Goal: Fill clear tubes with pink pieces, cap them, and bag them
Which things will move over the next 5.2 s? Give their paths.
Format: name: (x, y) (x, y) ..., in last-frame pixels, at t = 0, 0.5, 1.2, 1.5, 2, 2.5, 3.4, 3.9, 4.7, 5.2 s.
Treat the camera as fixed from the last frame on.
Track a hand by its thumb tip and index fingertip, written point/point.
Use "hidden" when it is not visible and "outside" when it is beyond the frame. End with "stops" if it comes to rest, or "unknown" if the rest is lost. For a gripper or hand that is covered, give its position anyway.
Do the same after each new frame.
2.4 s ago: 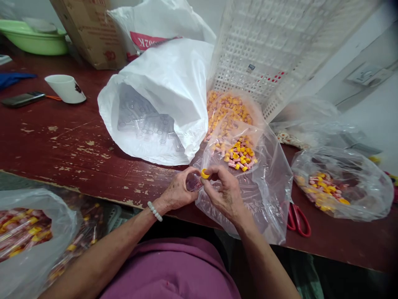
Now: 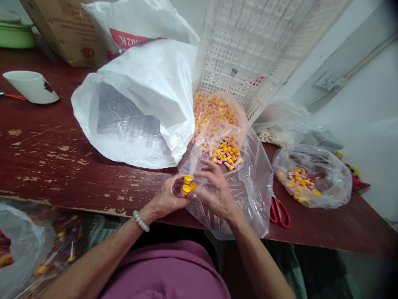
bunch of clear tubes: (185, 187) (186, 188) (187, 191) (181, 183) (183, 184) (183, 186) (160, 198) outside hidden hidden
left hand: (192, 201)/(192, 184) (187, 200)/(192, 183) (187, 201)/(195, 189) (188, 197)/(189, 181) (186, 198)/(190, 181) (188, 196)/(191, 183) (173, 214)/(174, 205) (22, 239)/(27, 218) outside (104, 132)/(123, 129)
right hand: (198, 185)/(199, 173) (222, 165)/(222, 164) (195, 203)/(181, 194) (223, 166)/(215, 161) (219, 160)/(221, 155) (186, 194)/(190, 179) (150, 226)/(152, 190) (117, 233)/(118, 186) (155, 205)/(144, 197) (155, 147)/(146, 143)

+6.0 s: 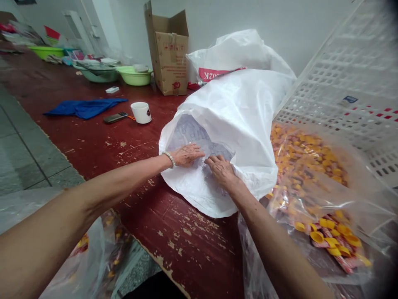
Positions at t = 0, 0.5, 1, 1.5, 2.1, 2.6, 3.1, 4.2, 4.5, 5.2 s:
bunch of clear tubes: hidden hidden (200, 177) (201, 179) (195, 185) (195, 192) (190, 190) (190, 194) (192, 195) (245, 278)
left hand: (192, 160)/(203, 158) (185, 172)/(195, 159) (187, 176)/(199, 173) (201, 186)/(203, 177) (191, 206)/(202, 177) (204, 212)/(202, 187) (198, 204)/(198, 187) (205, 209)/(199, 190) (207, 208)/(199, 190) outside/(257, 277)
right hand: (212, 167)/(204, 165) (208, 184)/(204, 183) (215, 183)/(211, 171) (205, 184)/(206, 175) (185, 190)/(197, 173) (190, 199)/(201, 175) (223, 194)/(225, 189) (241, 218)/(236, 207) (347, 263)/(340, 252) outside/(302, 281)

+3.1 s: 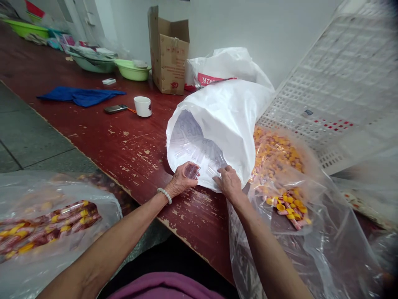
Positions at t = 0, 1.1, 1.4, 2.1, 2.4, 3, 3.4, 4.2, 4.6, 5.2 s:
bunch of clear tubes: (191, 171) (191, 173) (193, 174) (232, 218) (233, 219) (226, 209) (231, 211) (241, 224) (235, 221) (241, 229)
yellow cap with pink piece: hidden hidden hidden (263, 222) (248, 225) (239, 210) (245, 216) (252, 231) (249, 225) hidden
left hand: (197, 181)/(197, 169) (203, 184)/(198, 171) (204, 183)/(198, 171) (249, 244)/(239, 219) (245, 242)/(239, 218) (241, 227)/(233, 214) (246, 232)/(236, 211) (249, 245)/(245, 225) (247, 241)/(238, 218) (250, 246)/(245, 230)
right hand: (216, 177)/(217, 174) (230, 187)/(226, 182) (297, 220)/(294, 215) (261, 224)/(265, 215) (243, 251)/(261, 223) (280, 207)/(283, 200) (287, 203)/(289, 203) (232, 254)/(242, 220) (288, 215)/(281, 209) (281, 253)/(269, 243)

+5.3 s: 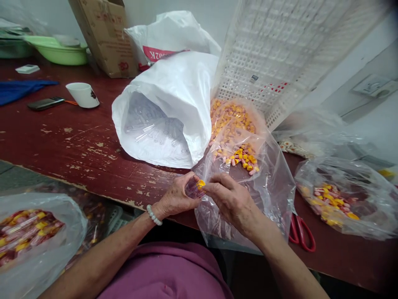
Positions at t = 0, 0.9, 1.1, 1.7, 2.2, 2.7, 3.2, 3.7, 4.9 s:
bunch of clear tubes: (195, 188) (195, 186) (197, 184) (195, 186) (200, 188) (188, 182) (188, 185) (185, 185) (190, 185)
left hand: (201, 198)/(199, 188) (204, 201)/(202, 187) (202, 195)/(198, 183) (201, 196)/(196, 183) (204, 198)/(202, 188) (198, 193)/(191, 182) (196, 194)/(192, 183) (194, 194)/(187, 180) (199, 201)/(194, 191)
right hand: (212, 192)/(202, 189) (191, 201)/(196, 184) (205, 187)/(209, 171) (233, 158)/(236, 155) (193, 194)/(196, 185) (237, 162)/(232, 160) (215, 157)/(221, 155) (227, 163)/(226, 160) (227, 169)/(219, 165)

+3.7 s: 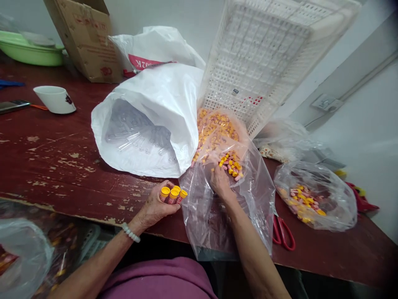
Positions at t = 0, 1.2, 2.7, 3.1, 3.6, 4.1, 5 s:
bunch of clear tubes: (172, 196) (177, 197) (170, 201) (130, 215) hidden hidden hidden
left hand: (182, 205)/(175, 191) (187, 213)/(182, 202) (186, 221)/(177, 211) (142, 232)/(139, 214) unknown
right hand: (214, 171)/(213, 167) (213, 177)/(206, 173) (167, 236)/(175, 193) (127, 257)/(136, 196) (145, 224)/(140, 207) (163, 159)/(156, 154) (150, 147)/(147, 146)

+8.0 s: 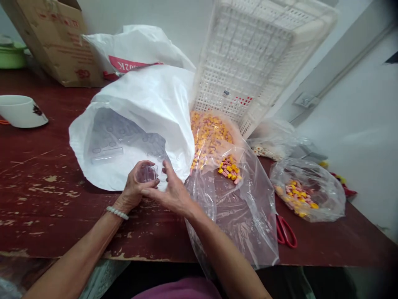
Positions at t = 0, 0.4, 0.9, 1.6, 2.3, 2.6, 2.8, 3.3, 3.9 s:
bunch of clear tubes: (147, 174) (135, 190) (138, 201) (157, 205) (179, 215) (183, 218) (180, 216) (173, 210) (188, 212)
yellow cap with pink piece: hidden hidden hidden (232, 190) (194, 202) (196, 202) (189, 208) (181, 204) (194, 208)
left hand: (159, 180)/(152, 166) (147, 195)/(140, 178) (154, 208)/(146, 189) (173, 215)/(166, 194) (191, 229)/(188, 207) (194, 237)/(193, 211) (190, 234)/(190, 207) (186, 222)/(184, 205) (194, 226)/(193, 205)

